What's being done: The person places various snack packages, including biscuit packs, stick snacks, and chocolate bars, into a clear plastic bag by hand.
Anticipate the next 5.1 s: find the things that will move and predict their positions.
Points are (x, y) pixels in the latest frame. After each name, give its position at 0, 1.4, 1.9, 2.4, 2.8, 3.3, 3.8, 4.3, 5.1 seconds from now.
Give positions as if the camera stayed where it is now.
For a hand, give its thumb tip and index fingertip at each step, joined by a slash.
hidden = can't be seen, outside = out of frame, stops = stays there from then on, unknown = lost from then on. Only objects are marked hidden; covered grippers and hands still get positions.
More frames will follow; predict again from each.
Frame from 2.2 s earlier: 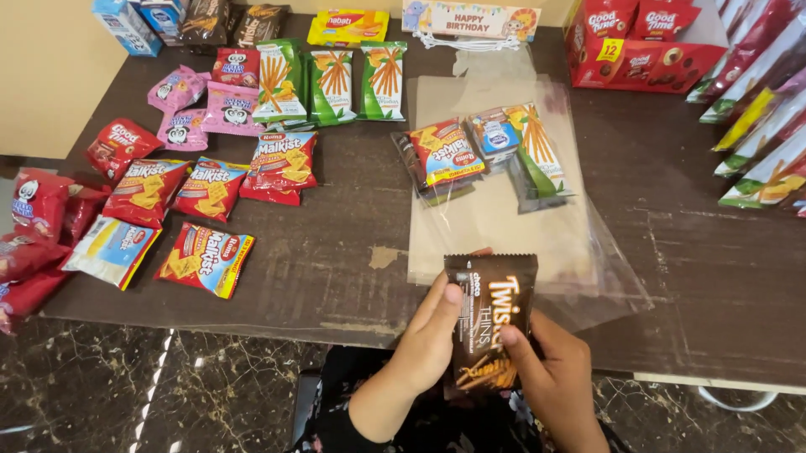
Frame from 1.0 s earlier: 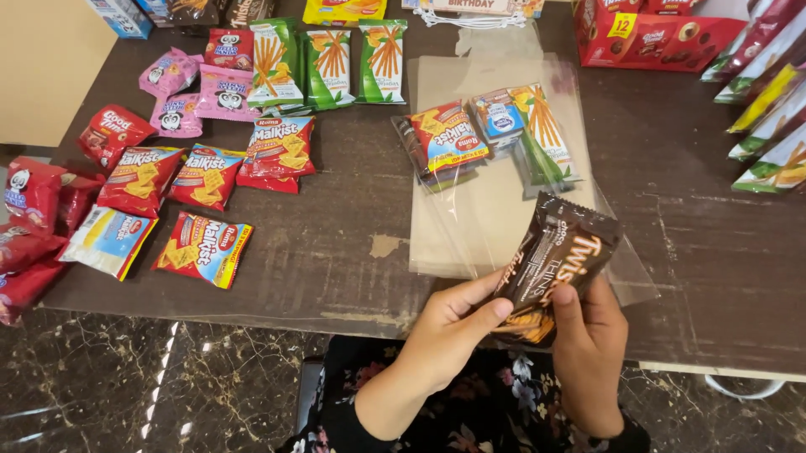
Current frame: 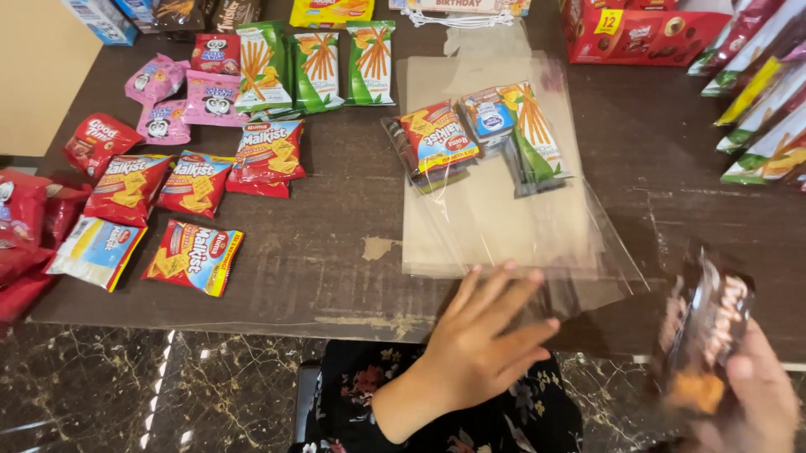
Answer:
brown Twister Thins snack pack: (703, 330) (499, 242) (477, 209) (463, 189) (464, 185) stops
left hand: (549, 350)/(554, 312) (545, 340)/(562, 317) (556, 350)/(564, 318) (559, 356)/(565, 317) (558, 357)/(565, 318) (557, 355)/(566, 324) stops
right hand: (726, 365)/(693, 308) (501, 287)/(496, 257) (499, 247)/(482, 209) (465, 223)/(461, 190) (463, 221)/(463, 182) (461, 227)/(456, 185) (465, 225)/(453, 189) (463, 226)/(455, 192) (451, 212)/(451, 171)

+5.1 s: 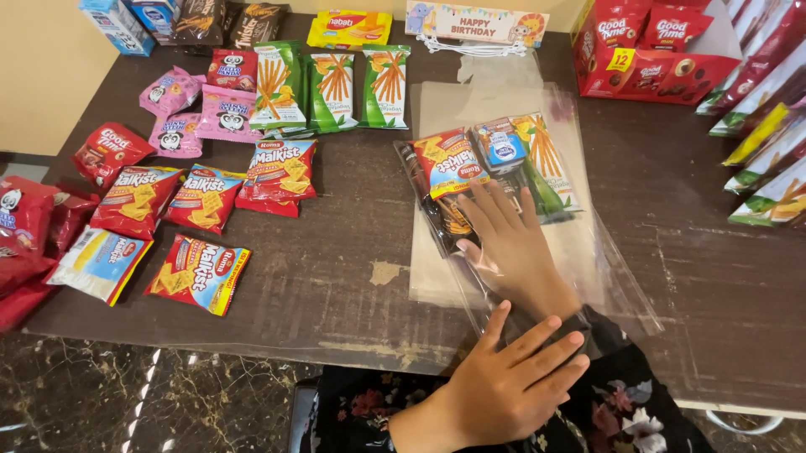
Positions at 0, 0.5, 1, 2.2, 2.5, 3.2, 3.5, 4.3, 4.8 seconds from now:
red Hello Panda snack pack: (21, 269) (21, 269) (21, 269) (24, 261) (25, 259) (37, 243) (66, 206) (495, 231) (642, 328)
left hand: (571, 388)/(583, 366) (573, 386)/(581, 364) (516, 388)/(534, 361) (4, 255)/outside outside (13, 213)/(27, 255) (31, 191)/(16, 191) (481, 217)/(471, 199) (544, 351)/(562, 292)
right hand: (462, 240)/(463, 199) (458, 234)/(461, 197) (473, 282)/(477, 225) (551, 363)/(543, 350) (550, 359)/(543, 351) (550, 360)/(545, 352) (557, 366)/(550, 356) (548, 299)/(569, 240) (666, 341)/(698, 300)

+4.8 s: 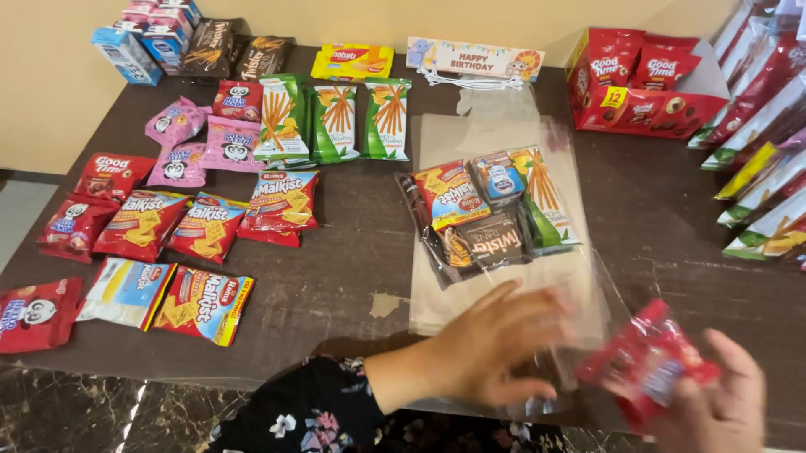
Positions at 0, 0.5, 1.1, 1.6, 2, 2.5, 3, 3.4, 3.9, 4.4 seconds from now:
red Hello Panda snack pack: (649, 367) (620, 433) (537, 294) (531, 232) (526, 230) (531, 215) (537, 208) (537, 209) (545, 218) (545, 218)
left hand: (553, 395)/(570, 334) (590, 426)/(591, 393) (614, 413)/(627, 380) (611, 412)/(630, 382) (615, 412)/(634, 379) (621, 411)/(631, 385) (616, 408)/(633, 381) (616, 405)/(625, 388) (534, 255)/(538, 214) (527, 256)/(534, 222)
right hand: (673, 380)/(704, 339) (639, 434)/(627, 407) (541, 346)/(561, 287) (529, 264)/(547, 222) (501, 289)/(526, 246) (500, 257)/(521, 212) (506, 255)/(520, 219) (500, 263)/(521, 221) (519, 369)/(533, 319) (733, 418)/(698, 392)

